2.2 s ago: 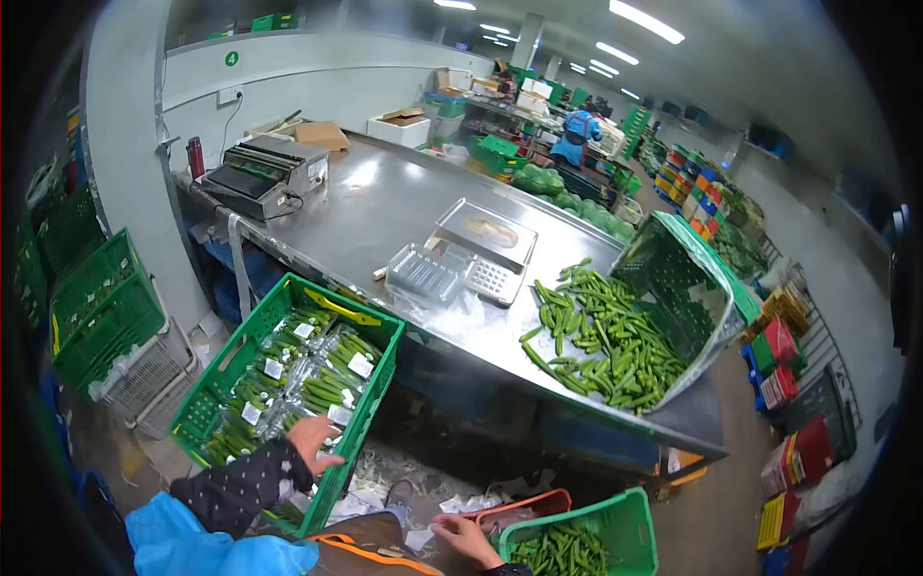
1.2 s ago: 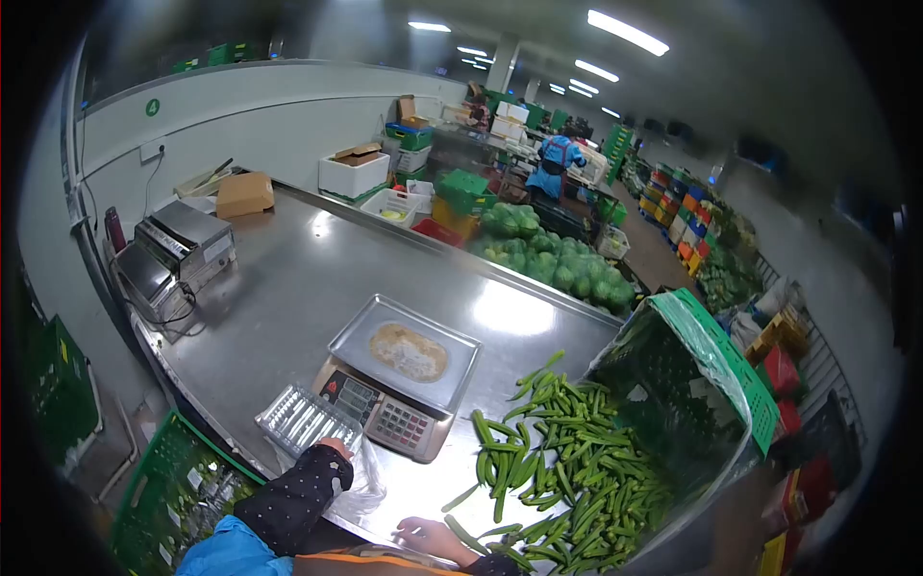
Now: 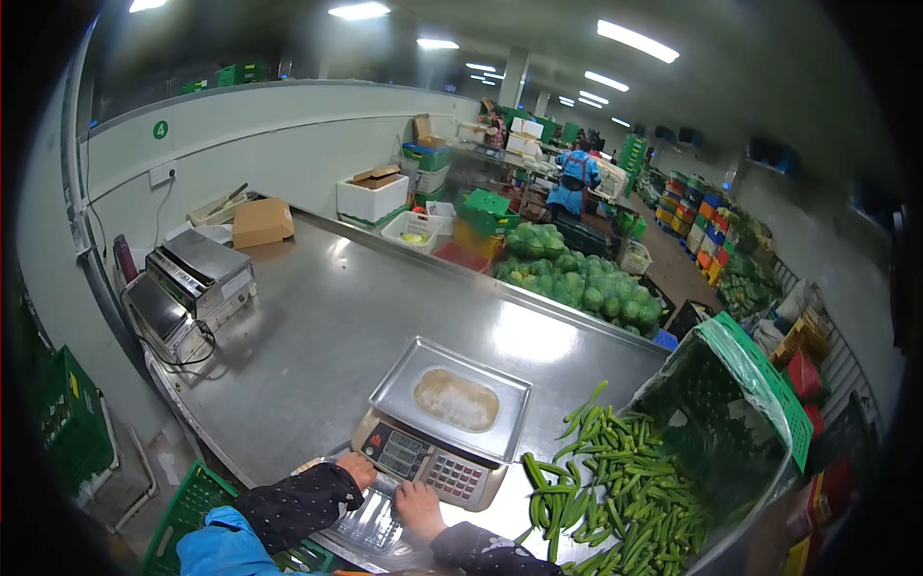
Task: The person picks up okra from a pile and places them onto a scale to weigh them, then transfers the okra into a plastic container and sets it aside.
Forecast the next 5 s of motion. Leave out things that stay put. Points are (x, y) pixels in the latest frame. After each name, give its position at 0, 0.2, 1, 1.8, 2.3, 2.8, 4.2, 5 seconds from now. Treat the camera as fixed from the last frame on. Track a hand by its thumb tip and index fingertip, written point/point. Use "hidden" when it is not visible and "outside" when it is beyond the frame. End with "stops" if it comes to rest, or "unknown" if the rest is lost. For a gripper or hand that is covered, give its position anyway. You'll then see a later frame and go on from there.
clear plastic tray: hidden hidden (370, 510) (370, 501) (464, 402) (464, 405) (477, 423) (477, 423)
left hand: (367, 481)/(364, 479) (370, 477)/(368, 477) (361, 473)/(360, 469) (363, 472)/(357, 466) (448, 444)/(447, 409) (451, 442)/(456, 441) (495, 525)/(499, 501) (554, 501)/(563, 492)
right hand: (403, 502)/(403, 497) (403, 500)/(403, 495) (396, 494)/(399, 493) (415, 496)/(420, 484) (527, 423)/(527, 430) (515, 416)/(513, 409) (578, 511)/(594, 501) (595, 499)/(604, 496)

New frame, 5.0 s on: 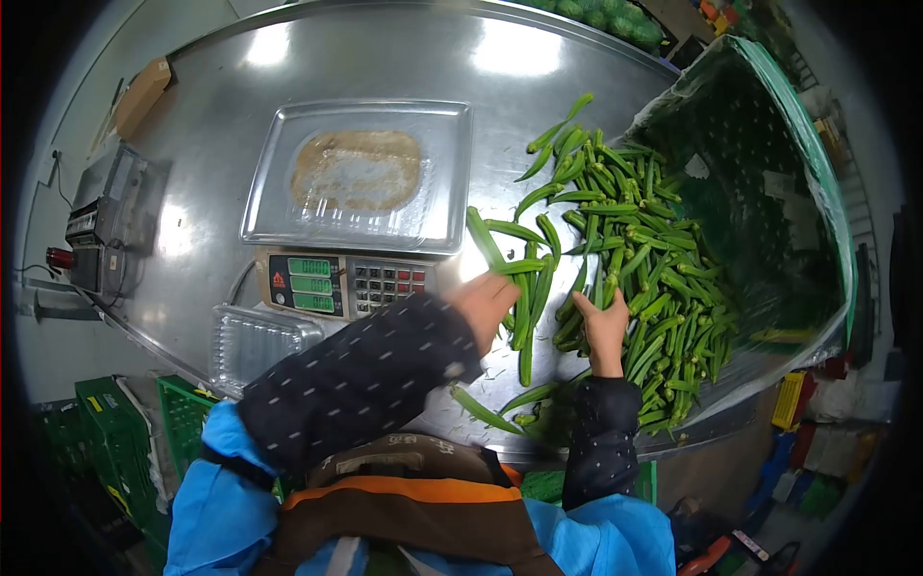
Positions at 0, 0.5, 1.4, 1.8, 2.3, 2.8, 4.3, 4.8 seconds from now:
bunch of green okra: hidden (486, 314) (440, 366) (445, 373) (424, 361) (351, 377) (353, 404) (316, 401)
left hand: (499, 312)/(514, 295) (493, 325)/(494, 306) (463, 355)/(472, 335) (455, 369)/(470, 348) (434, 376)/(446, 348) (343, 403)/(377, 333) (361, 393)/(387, 352) (325, 391)/(349, 350)
right hand: (581, 293)/(595, 287) (550, 292)/(564, 279) (531, 317)/(542, 306) (537, 291)/(540, 298) (559, 248)/(568, 240) (520, 322)/(538, 319) (533, 424)/(526, 410) (473, 373)/(463, 365)

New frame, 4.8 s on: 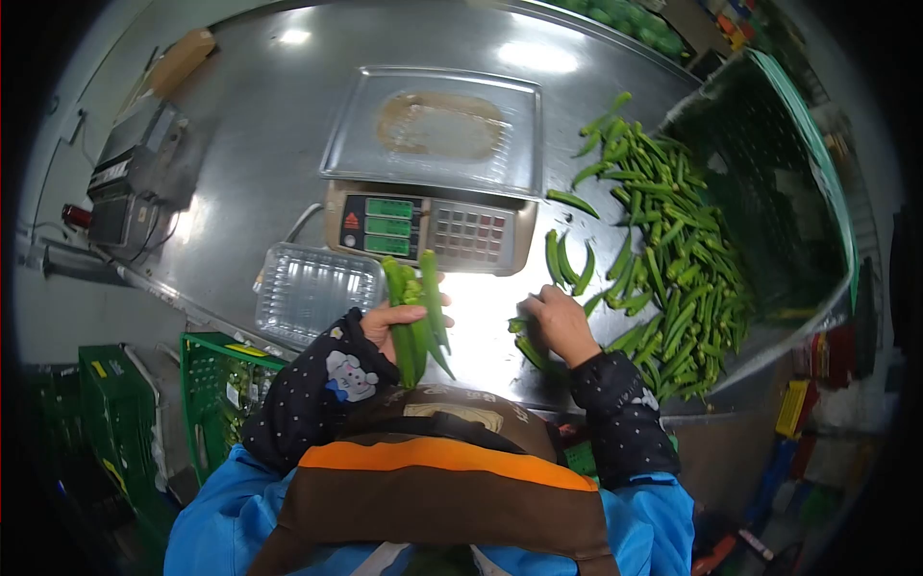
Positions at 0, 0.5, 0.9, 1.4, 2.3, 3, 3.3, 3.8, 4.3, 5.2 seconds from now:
bunch of green okra: (415, 317) (450, 317) (449, 303) (468, 119) (471, 139) (456, 144) stops
left hand: (418, 313)/(438, 280) (438, 294)/(472, 283) (456, 314)/(468, 270) (456, 139)/(471, 92) (464, 161)/(470, 104) (417, 156)/(419, 125) (408, 138)/(407, 104) (460, 124)/(465, 99) (501, 362)/(513, 351) (487, 358)/(496, 351)
right hand: (542, 317)/(533, 309) (466, 307)/(468, 287) (470, 310)/(478, 282) (544, 292)/(541, 286) (556, 337)/(556, 335) (492, 117)/(484, 111) (491, 111)/(488, 101) (691, 345)/(690, 344) (621, 338)/(644, 335) (635, 315)/(645, 307)

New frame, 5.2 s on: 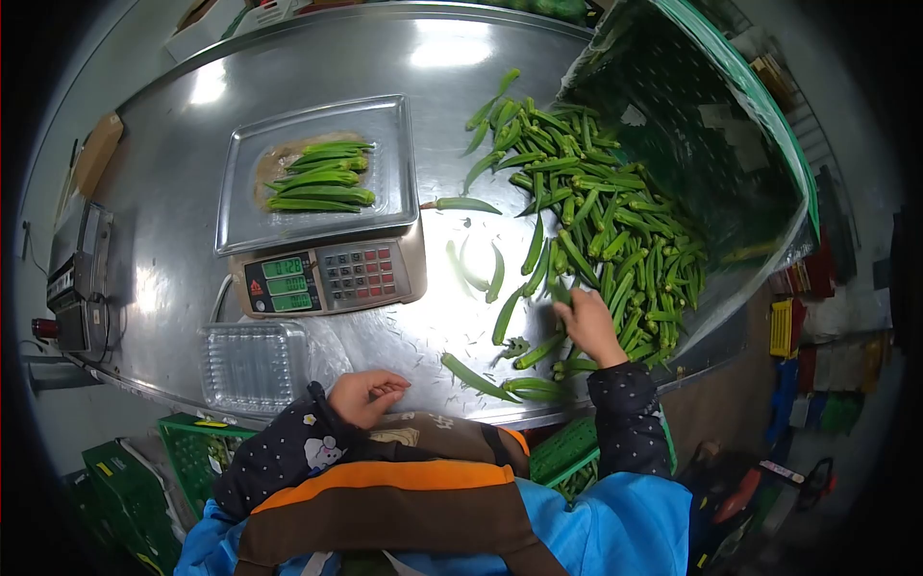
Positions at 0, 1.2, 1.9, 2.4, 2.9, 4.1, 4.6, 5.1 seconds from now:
clear plastic tray: (317, 176) (317, 176) (317, 176) (317, 176) (317, 176) (317, 176) (241, 193) (153, 301)
bunch of green okra: (319, 179) (319, 179) (319, 179) (319, 179) (319, 179) (319, 179) (240, 194) (153, 303)
left hand: (397, 395)/(405, 385) (331, 397)/(335, 387) stops
right hand: (557, 307)/(568, 296) (320, 163)/(321, 145) (314, 198)/(305, 179) (500, 192)/(502, 189) (495, 280)/(505, 276) (396, 142)/(404, 146) (278, 179)/(286, 163) (269, 416)/(248, 404)

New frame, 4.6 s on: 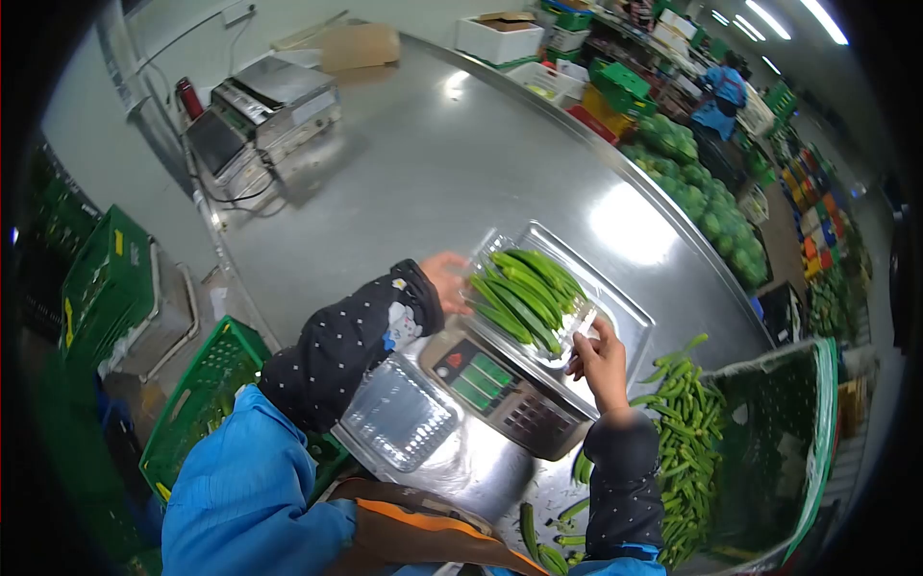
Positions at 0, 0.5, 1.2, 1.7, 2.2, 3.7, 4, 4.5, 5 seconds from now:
clear plastic tray: (525, 298) (322, 235) stops
clear plastic tray: hidden hidden (378, 398) (570, 326) stops
bunch of green okra: (524, 298) (321, 237) stops
bunch of green okra: hidden hidden hidden hidden hidden (573, 512) (593, 525) (576, 516) (583, 514)
left hand: (461, 284)/(463, 266) (278, 234)/(283, 222) (356, 456)/(375, 447) (527, 344)/(552, 345) (551, 472)/(573, 470) (571, 515)/(574, 500) (591, 516)/(592, 506) (574, 524)/(577, 506) (590, 517)/(590, 497)
right hand: (576, 337)/(581, 323) (409, 474)/(394, 450) (443, 476)/(434, 470) (616, 537)/(629, 531) (639, 509)/(651, 505) (673, 491)/(677, 495) (618, 515)/(620, 512) (657, 488)/(683, 478) (636, 524)/(646, 513)

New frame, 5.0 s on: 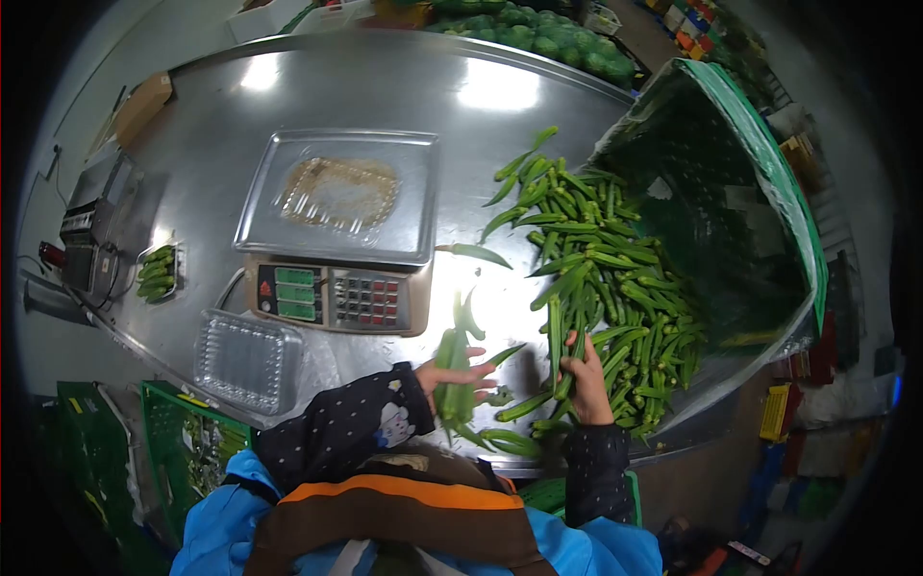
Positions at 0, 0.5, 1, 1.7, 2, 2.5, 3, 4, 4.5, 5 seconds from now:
bunch of green okra: (454, 377) (431, 385) (405, 371) (298, 185) (303, 183) (346, 194) (336, 209) stops
left hand: (475, 377)/(481, 353) (453, 379)/(464, 355) (434, 380)/(443, 333) (296, 299)/(296, 268) (263, 213)/(254, 173) (347, 241)/(357, 169) (298, 260)/(286, 191) (230, 358)/(217, 327) (241, 355)/(234, 331) (250, 292)/(244, 266)
right hand: (564, 361)/(570, 342) (487, 393)/(489, 362) (429, 383)/(457, 337) (336, 223)/(332, 158) (375, 218)/(386, 165) (625, 307)/(631, 300) (572, 302)/(600, 296) (372, 216)/(375, 189) (396, 219)/(396, 203) (357, 192)/(360, 177)

